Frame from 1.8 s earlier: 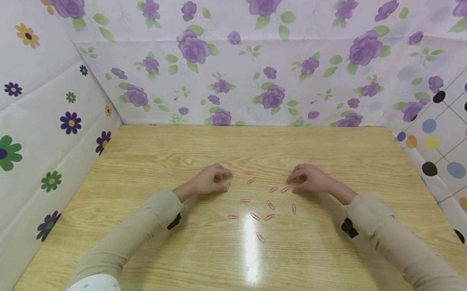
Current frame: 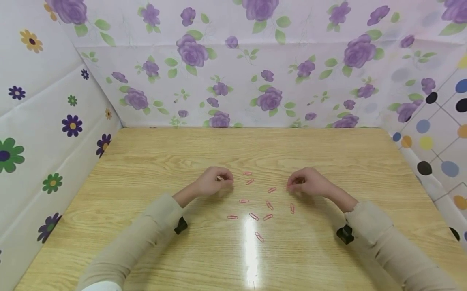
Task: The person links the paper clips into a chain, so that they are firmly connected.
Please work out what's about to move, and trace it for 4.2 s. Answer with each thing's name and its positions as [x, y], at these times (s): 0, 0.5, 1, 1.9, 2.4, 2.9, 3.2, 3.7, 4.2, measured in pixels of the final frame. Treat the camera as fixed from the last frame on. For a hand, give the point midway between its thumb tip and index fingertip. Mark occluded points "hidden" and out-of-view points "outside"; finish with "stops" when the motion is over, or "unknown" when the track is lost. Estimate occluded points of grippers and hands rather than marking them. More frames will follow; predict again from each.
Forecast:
pink paper clip: [233, 185] [234, 181] [243, 183] [254, 178] [255, 177] [255, 178] [255, 176] [253, 180] hidden
pink paper clip: [286, 188] [286, 186] [281, 182] [267, 178] [260, 178] [260, 178] [261, 178] [260, 180] [259, 183]
left hand: [230, 181] [231, 179] [237, 181] [247, 178] [249, 177] [249, 178] [248, 177] [248, 179] [252, 183]
right hand: [284, 187] [285, 186] [280, 182] [268, 178] [261, 178] [259, 179] [261, 180] [261, 182] [260, 184]

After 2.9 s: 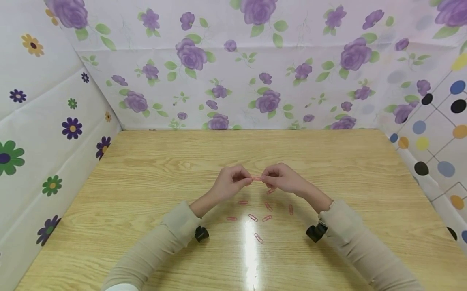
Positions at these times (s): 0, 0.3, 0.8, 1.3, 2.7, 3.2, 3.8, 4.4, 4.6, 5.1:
pink paper clip: [259, 179] [260, 179] [259, 181] [258, 184] [245, 184] [242, 183] stops
pink paper clip: [291, 209] [291, 209] [291, 209] [291, 209] [291, 209] [291, 209] [292, 211] [291, 210] [291, 208] [285, 201]
left hand: [248, 179] [247, 178] [247, 180] [251, 184] [238, 184] [234, 183] stops
right hand: [258, 180] [260, 181] [259, 183] [259, 185] [285, 200] [287, 206] [289, 208] [290, 207] [290, 206] [284, 198]

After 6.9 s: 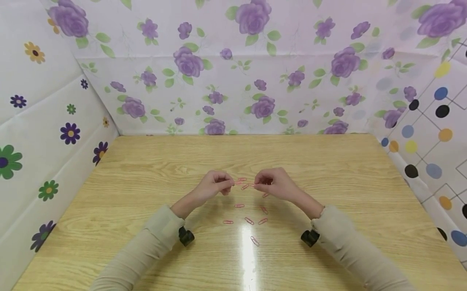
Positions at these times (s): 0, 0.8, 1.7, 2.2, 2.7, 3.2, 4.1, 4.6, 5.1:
pink paper clip: [251, 187] [243, 184] [245, 185] [247, 184] [244, 187] [242, 188] stops
right hand: [251, 185] [244, 184] [244, 185] [248, 183] [245, 185] [243, 187] [255, 185] [264, 187] [266, 191]

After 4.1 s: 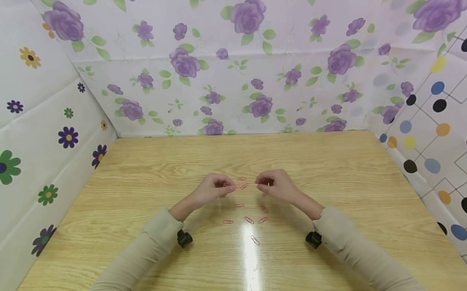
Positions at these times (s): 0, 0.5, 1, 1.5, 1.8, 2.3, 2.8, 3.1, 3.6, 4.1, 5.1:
pink paper clip: [265, 194] [265, 194] [266, 193] [265, 193] [265, 195] [265, 193] [264, 190] [260, 186] [253, 185] [250, 183] [249, 184]
right hand: [253, 184] [263, 186] [265, 190] [265, 192] [265, 193] [264, 190] [264, 187] [260, 185] [255, 183] stops

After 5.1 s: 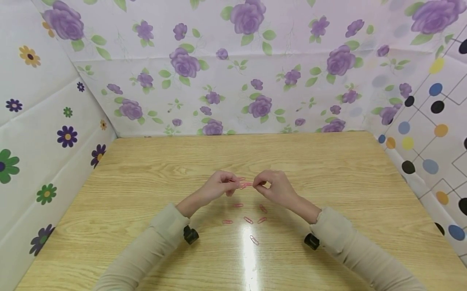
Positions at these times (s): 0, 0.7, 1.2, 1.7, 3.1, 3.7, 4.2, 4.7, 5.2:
pink paper clip: [249, 184] [248, 185] [246, 188] [245, 187] [237, 185] [237, 185] [237, 186] [239, 186] [241, 185]
pink paper clip: [263, 209] [263, 209] [263, 209] [263, 209] [263, 209] [264, 206] [264, 191] [260, 186] [247, 182]
right hand: [251, 184] [250, 186] [248, 187] [247, 187] [258, 207] [261, 204] [261, 190] [257, 184] [247, 179]

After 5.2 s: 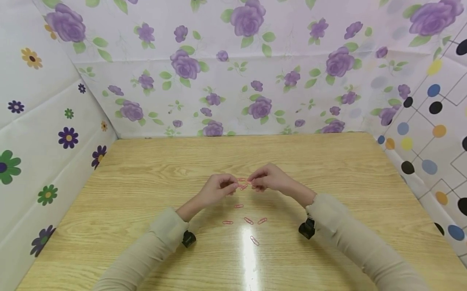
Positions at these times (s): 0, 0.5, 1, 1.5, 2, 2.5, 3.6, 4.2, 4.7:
pink paper clip: [247, 183] [246, 183] [246, 185] [246, 186] [246, 190] [244, 188] [232, 178] [236, 176] [242, 179]
pink paper clip: [242, 179] [242, 179] [242, 179] [242, 179] [242, 179] [242, 179] [240, 179] [247, 171] [246, 175]
left hand: [235, 185] [237, 183] [236, 185] [235, 186] [241, 190] [239, 191] [226, 178] [232, 178] [238, 179]

